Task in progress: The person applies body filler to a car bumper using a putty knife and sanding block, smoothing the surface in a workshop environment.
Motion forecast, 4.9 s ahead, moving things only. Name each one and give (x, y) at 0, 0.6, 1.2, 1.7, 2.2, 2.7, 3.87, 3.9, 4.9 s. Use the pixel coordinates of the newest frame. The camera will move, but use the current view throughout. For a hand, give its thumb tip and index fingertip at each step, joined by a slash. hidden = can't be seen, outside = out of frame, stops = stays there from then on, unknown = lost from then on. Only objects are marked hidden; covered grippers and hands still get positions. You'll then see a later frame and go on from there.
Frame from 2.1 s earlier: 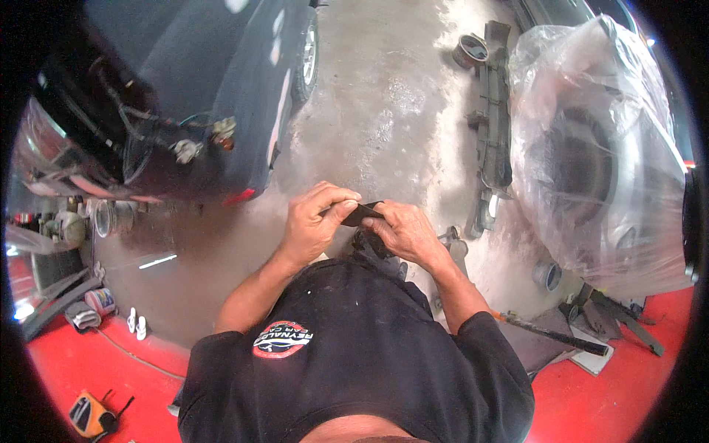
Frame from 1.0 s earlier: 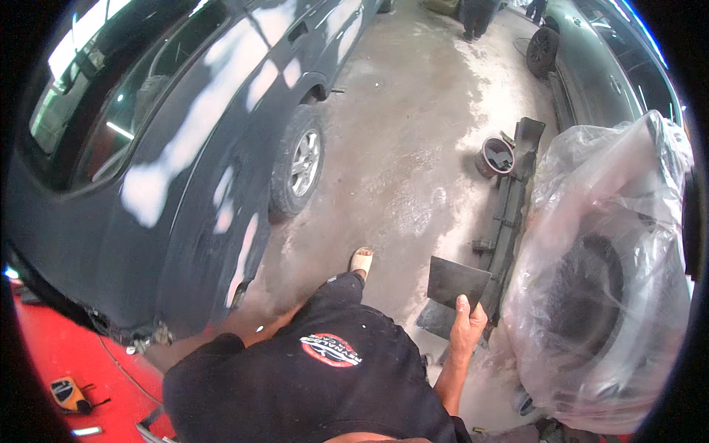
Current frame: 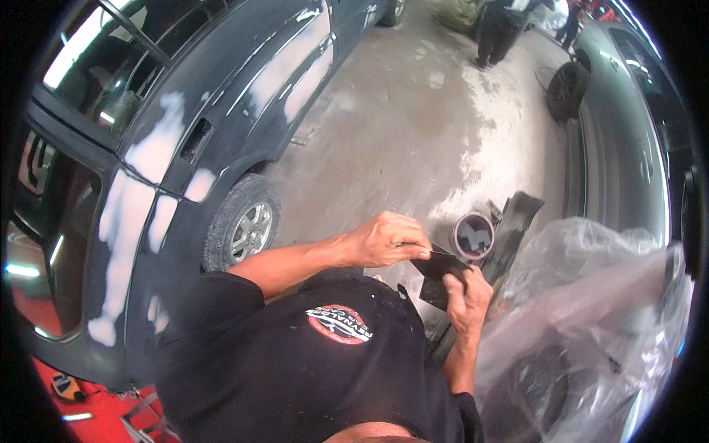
rectangular metal filler spreader: (440, 264) (553, 170) (560, 95) (588, 83) (575, 54) (568, 45) (551, 28) (551, 27) (542, 7)
rectangular metal filler spreader: (433, 292) (537, 191) (570, 121) (581, 90) (568, 54) (575, 48) hidden hidden hidden
left hand: (426, 255)/(424, 249) (477, 124)/(473, 125) (562, 85)/(561, 87) (548, 71)/(547, 69) (567, 49)/(568, 55) (566, 41)/(566, 45) (551, 28)/(547, 26) (551, 27)/(547, 26) (543, 8)/(539, 6)
right hand: (453, 277)/(457, 273) (559, 176)/(555, 180) (560, 101)/(565, 107) (591, 85)/(589, 90) (577, 56)/(576, 57) (570, 46)/(569, 48) (557, 17)/(558, 19) (556, 15)/(557, 16) outside

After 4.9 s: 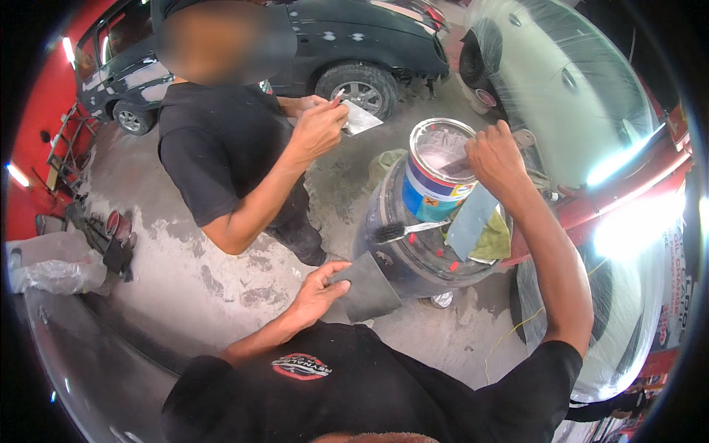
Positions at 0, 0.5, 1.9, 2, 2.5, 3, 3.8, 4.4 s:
rectangular metal filler spreader: (368, 288) (372, 299) (388, 225) (394, 222) (413, 187) (416, 206) (406, 223) (425, 229)
rectangular metal filler spreader: hidden hidden (394, 272) (398, 270) (415, 233) (410, 255) (396, 270) (411, 271)
long metal scooping blade: (456, 165) (459, 161) (492, 142) (500, 139) (530, 134) (473, 212) (475, 221) (544, 162)
left hand: (349, 285)/(354, 269) (349, 289)/(348, 276) (360, 211)/(362, 203) (369, 205)/(372, 198) (399, 170)/(399, 164) (386, 186)/(393, 183) (380, 204)/(386, 197) (400, 207)/(408, 203)
right hand: (476, 153)/(480, 157) (472, 140)/(472, 143) (537, 143)/(544, 145) (543, 144)/(548, 147) (579, 156)/(580, 162) (531, 235)/(527, 214) (545, 237)/(526, 224) (582, 210)/(578, 189)

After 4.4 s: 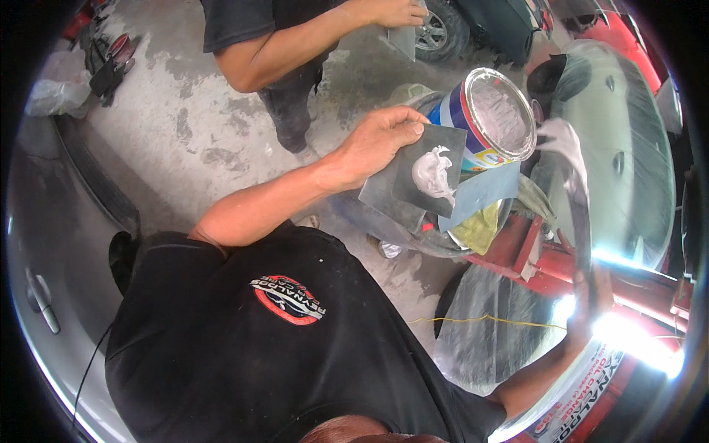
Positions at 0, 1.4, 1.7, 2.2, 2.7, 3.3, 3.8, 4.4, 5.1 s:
rectangular metal filler spreader: (430, 168) (197, 182) (192, 186) (185, 180) (189, 181) (199, 196) (202, 196) (210, 199) (200, 205)
rectangular metal filler spreader: (388, 204) (190, 238) (182, 237) (177, 231) (181, 227) (181, 237) (183, 238) (189, 241) (181, 250)
long metal scooping blade: (578, 199) (558, 177) stops
red hardener tube: hidden (400, 195) (413, 223) (303, 231) (262, 217) (224, 214) (214, 212) (218, 221) (202, 220)
left hand: (418, 129)/(428, 131) (170, 167)/(180, 157) (164, 169)/(176, 158) (163, 162)/(174, 154) (170, 162)/(182, 157) (187, 169)/(200, 163) (189, 169)/(204, 162) (196, 172)/(211, 166) (186, 179)/(203, 170)
right hand: (584, 271)/(592, 250) (421, 206)/(422, 186) (448, 226)/(458, 209) (338, 207)/(333, 202) (282, 188)/(282, 185) (235, 196)/(242, 189) (239, 188)/(248, 190) (243, 198)/(252, 192) (233, 200)/(236, 193)

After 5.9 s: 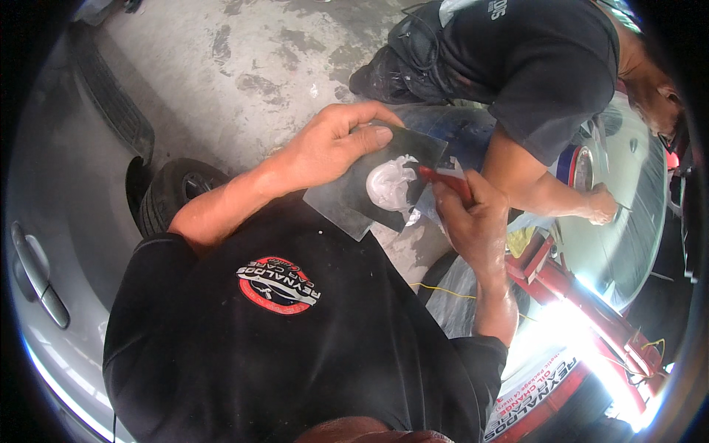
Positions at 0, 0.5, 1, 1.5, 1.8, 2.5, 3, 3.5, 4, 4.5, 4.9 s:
rectangular metal filler spreader: (395, 175) (391, 154) (390, 168) (393, 182) (394, 187) (391, 180) (359, 150) (387, 156) (342, 76) outside outside
rectangular metal filler spreader: (338, 212) (339, 191) (340, 200) (336, 210) (335, 214) (333, 209) (322, 191) (367, 206) (351, 124) outside outside
red hardener tube: (451, 184) (443, 230) (441, 221) (451, 214) (450, 214) (439, 233) (483, 218) (487, 210) (496, 216) (496, 216) hidden
left hand: (388, 135)/(398, 132) (385, 116)/(391, 115) (391, 134)/(393, 132) (393, 148)/(399, 146) (395, 153)/(400, 151) (388, 137)/(397, 136) (352, 117)/(361, 113) (372, 128)/(376, 118) (301, 82)/(305, 73) outside outside
right hand: (443, 191)/(451, 199) (451, 206)/(441, 205) (443, 191)/(437, 191) (441, 185)/(438, 181) (441, 189)/(438, 183) (451, 207)/(444, 206) (481, 219)/(484, 220) (494, 212)/(489, 199) (414, 184)/(410, 163) (249, 11)/(247, 5) outside

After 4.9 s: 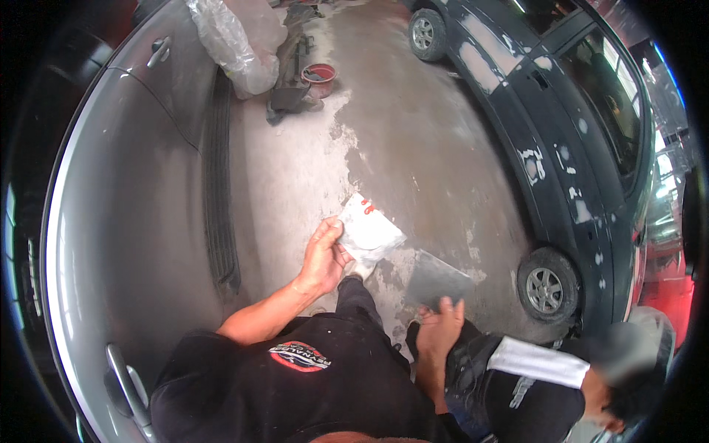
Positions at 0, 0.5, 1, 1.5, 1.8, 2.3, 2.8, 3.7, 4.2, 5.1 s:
rectangular metal filler spreader: (368, 229) (375, 99) (392, 43) (403, 20) (403, 3) outside outside outside outside outside
rectangular metal filler spreader: (439, 282) (446, 123) (407, 41) (413, 24) outside outside outside outside outside outside
left hand: (338, 221)/(346, 217) (349, 82)/(372, 84) (383, 32)/(390, 46) (399, 14)/(406, 20) outside/(400, 2) outside outside outside outside outside
right hand: (448, 300)/(450, 288) (457, 131)/(454, 120) (414, 48)/(401, 33) (420, 29)/(409, 19) (425, 5)/outside outside outside outside outside outside

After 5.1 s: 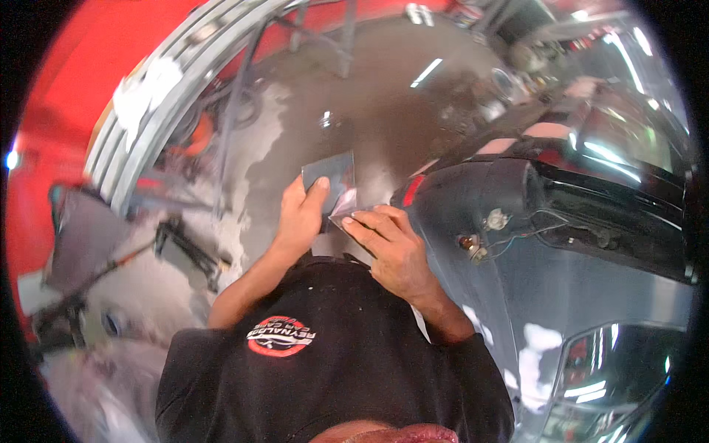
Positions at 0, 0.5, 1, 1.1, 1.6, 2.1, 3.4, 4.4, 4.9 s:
rectangular metal filler spreader: (331, 188) (372, 82) (407, 54) (416, 49) (446, 33) (447, 40) (445, 47) (448, 35) (437, 37)
rectangular metal filler spreader: (350, 225) (381, 111) (437, 70) (444, 73) (456, 53) (447, 39) (446, 46) (439, 44) (447, 43)
left hand: (328, 182)/(339, 177) (368, 76)/(372, 84) (403, 41)/(411, 48) (411, 36)/(419, 42) (446, 18)/(452, 36) (447, 32)/(452, 40) (449, 40)/(451, 49) (450, 29)/(447, 40) (440, 30)/(448, 38)
right hand: (375, 239)/(357, 219) (376, 125)/(369, 102) (431, 91)/(431, 66) (440, 88)/(441, 65) (450, 65)/(459, 43) (430, 51)/(445, 26) (437, 59)/(448, 36) (434, 52)/(436, 35) (440, 51)/(444, 36)

